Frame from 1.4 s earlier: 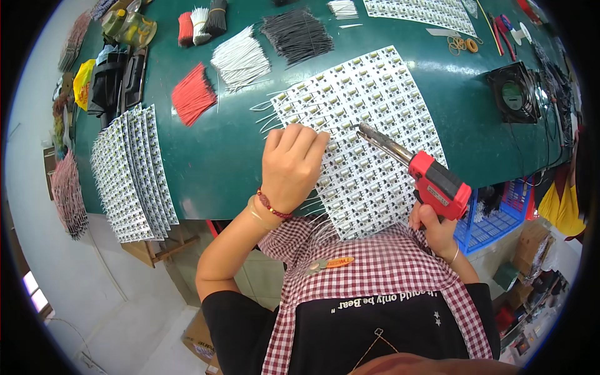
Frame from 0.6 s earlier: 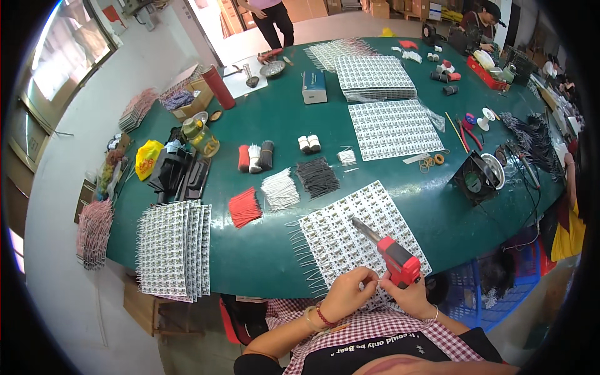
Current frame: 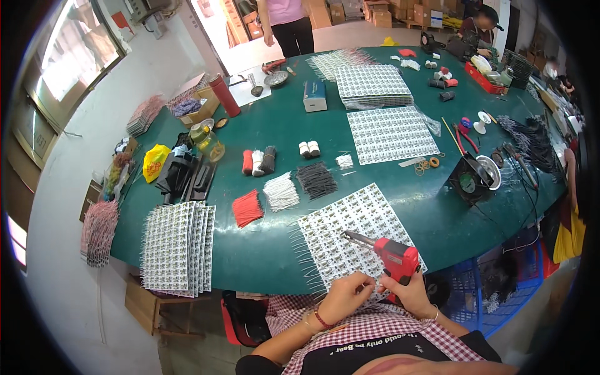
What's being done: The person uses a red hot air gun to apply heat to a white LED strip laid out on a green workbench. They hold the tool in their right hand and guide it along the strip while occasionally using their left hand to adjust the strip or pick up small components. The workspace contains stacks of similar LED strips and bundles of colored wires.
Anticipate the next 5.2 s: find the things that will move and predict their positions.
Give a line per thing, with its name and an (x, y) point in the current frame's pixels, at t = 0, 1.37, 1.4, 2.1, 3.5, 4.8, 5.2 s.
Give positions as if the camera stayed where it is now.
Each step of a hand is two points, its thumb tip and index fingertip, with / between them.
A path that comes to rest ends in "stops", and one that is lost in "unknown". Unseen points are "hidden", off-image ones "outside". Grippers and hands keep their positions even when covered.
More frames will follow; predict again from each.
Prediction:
red soldering gun: (392, 255) (393, 269) (392, 269) (407, 263) (415, 256) (402, 242) (396, 253)
left hand: (372, 287)/(372, 284) (377, 298)/(377, 295) (376, 298)/(376, 295) (360, 293)/(359, 289) (322, 296)/(321, 294) (320, 241)/(323, 237) (324, 244)/(329, 240)
right hand: (384, 279)/(384, 275) (384, 295)/(387, 293) (384, 294)/(387, 292) (397, 285)/(398, 282) (410, 277)/(405, 266) (406, 256)/(396, 251) (390, 274)/(390, 272)

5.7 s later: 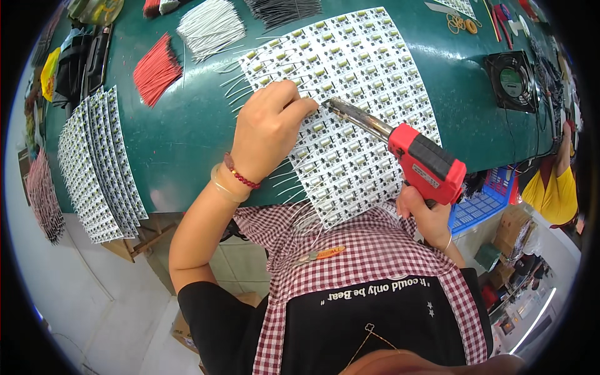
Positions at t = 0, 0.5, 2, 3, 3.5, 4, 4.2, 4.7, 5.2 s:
red soldering gun: (417, 157) (415, 162) (419, 165) (421, 167) (429, 172) (417, 176) (411, 177) (414, 181) (426, 181)
left hand: (300, 112)/(311, 107) (302, 112)/(311, 107) (307, 121)/(317, 115) (307, 123)/(318, 115) (289, 129)/(302, 121) (309, 125)/(319, 120) stops
right hand: (400, 192)/(400, 181) (396, 199)/(396, 190) (402, 194)/(399, 181) (401, 197)/(400, 189) (409, 201)/(407, 173) (397, 208)/(396, 208) (397, 204)/(394, 208) (393, 211)/(391, 198) (403, 211)/(401, 177)

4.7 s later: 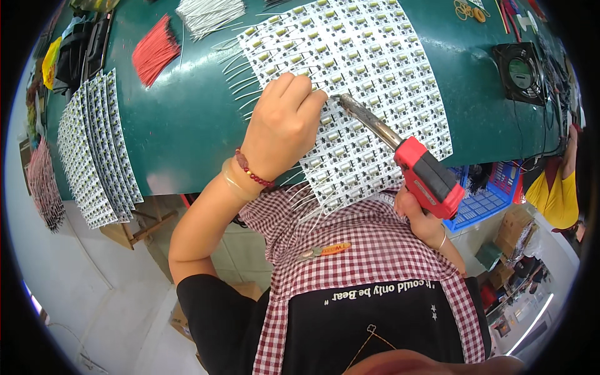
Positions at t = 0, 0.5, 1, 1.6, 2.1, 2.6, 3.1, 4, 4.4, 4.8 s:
red soldering gun: (420, 169) (433, 168) (428, 169) (422, 170) (419, 169) (444, 164) (466, 158) (499, 157) (499, 155) (499, 151)
left hand: (310, 105)/(321, 99) (310, 105)/(321, 98) (313, 115)/(324, 108) (316, 113)/(325, 107) (315, 112)/(325, 107) (312, 116)/(324, 108) (308, 96)/(325, 86) outside outside outside
right hand: (397, 200)/(396, 186) (408, 200)/(407, 164) (407, 197)/(405, 167) (399, 201)/(398, 190) (397, 200)/(395, 185) (426, 192)/(421, 159) (450, 179)/(442, 152) (485, 176)/(477, 149) (487, 173)/(477, 147) (485, 169)/(479, 145)

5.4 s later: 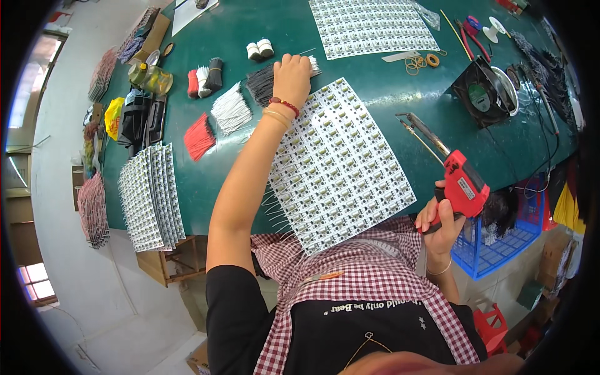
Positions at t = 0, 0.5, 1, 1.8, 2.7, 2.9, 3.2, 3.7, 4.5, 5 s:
red soldering gun: (459, 180) (462, 179) (372, 196) (369, 217) (370, 204) (378, 201) (384, 197) (414, 189) (344, 200) (398, 195)
small bunch of short white wires: (310, 65) (333, 106) (352, 227) (352, 242) (350, 232) (355, 229) (355, 232) hidden hidden hidden
left hand: (309, 71)/(308, 71) (334, 104)/(338, 105) (357, 234)/(359, 231) (351, 249)/(354, 246) (346, 237)/(344, 232) (348, 236)/(348, 230) (348, 234)/(349, 229) (290, 208)/(290, 207) (334, 222)/(334, 223) (322, 210)/(323, 206)
right hand: (447, 199)/(440, 180) (444, 202)/(441, 179) (355, 231)/(363, 224) (355, 248)/(361, 239) (355, 236)/(362, 226) (359, 233)/(365, 222) (362, 229)/(365, 216) (395, 217)/(391, 211) (348, 233)/(352, 198) (377, 223)/(376, 213)

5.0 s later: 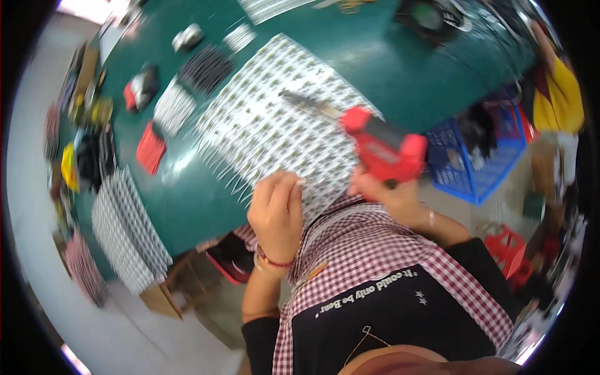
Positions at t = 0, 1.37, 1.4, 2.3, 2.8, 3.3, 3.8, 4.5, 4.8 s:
red soldering gun: (373, 141) (382, 172) (382, 172) (384, 174) (383, 180) stops
left hand: (293, 184)/(291, 180) (261, 175)/(267, 161) (261, 175)/(267, 161) (263, 174)/(265, 162) (262, 172)/(267, 161) (258, 173)/(262, 162) (271, 184)/(271, 167) stops
right hand: (359, 180)/(355, 168) (373, 204)/(372, 201) (373, 204)/(371, 201) (375, 205)/(367, 182) (375, 213)/(371, 203) (374, 207)/(375, 210) (377, 209)/(374, 208) stops

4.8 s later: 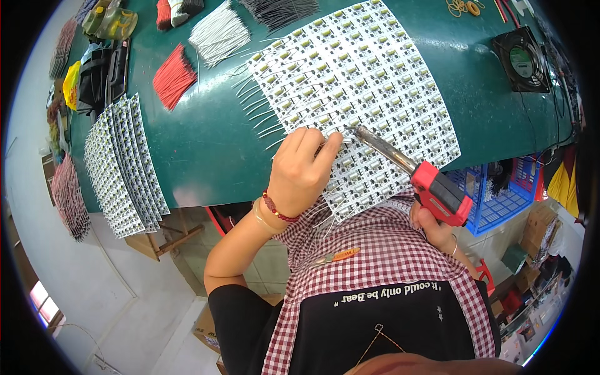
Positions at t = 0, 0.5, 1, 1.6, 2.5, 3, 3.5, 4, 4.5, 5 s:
red soldering gun: (433, 187) (440, 188) (441, 191) (432, 195) (438, 198) (430, 196) (439, 196) (437, 200) (435, 201) (445, 201)
small bunch of short white wires: (343, 135) (345, 136) (335, 144) (346, 140) (347, 139) (348, 139) (348, 139) (351, 146) (351, 146) (344, 151)
left hand: (322, 148)/(336, 137) (326, 148)/(338, 137) (313, 156)/(329, 143) (324, 151)/(339, 140) (325, 151)/(339, 141) (326, 152)/(340, 139) (326, 152)/(339, 140) (333, 162)/(344, 148) (336, 160)/(346, 146) (328, 164)/(339, 152)
right hand: (414, 215)/(411, 210) (420, 213)/(415, 201) (422, 217)/(418, 187) (411, 221)/(410, 218) (414, 225)/(412, 222) (412, 221)/(410, 219) (422, 223)/(417, 226) (415, 227)/(414, 225) (414, 226)/(414, 221) (423, 227)/(420, 214)

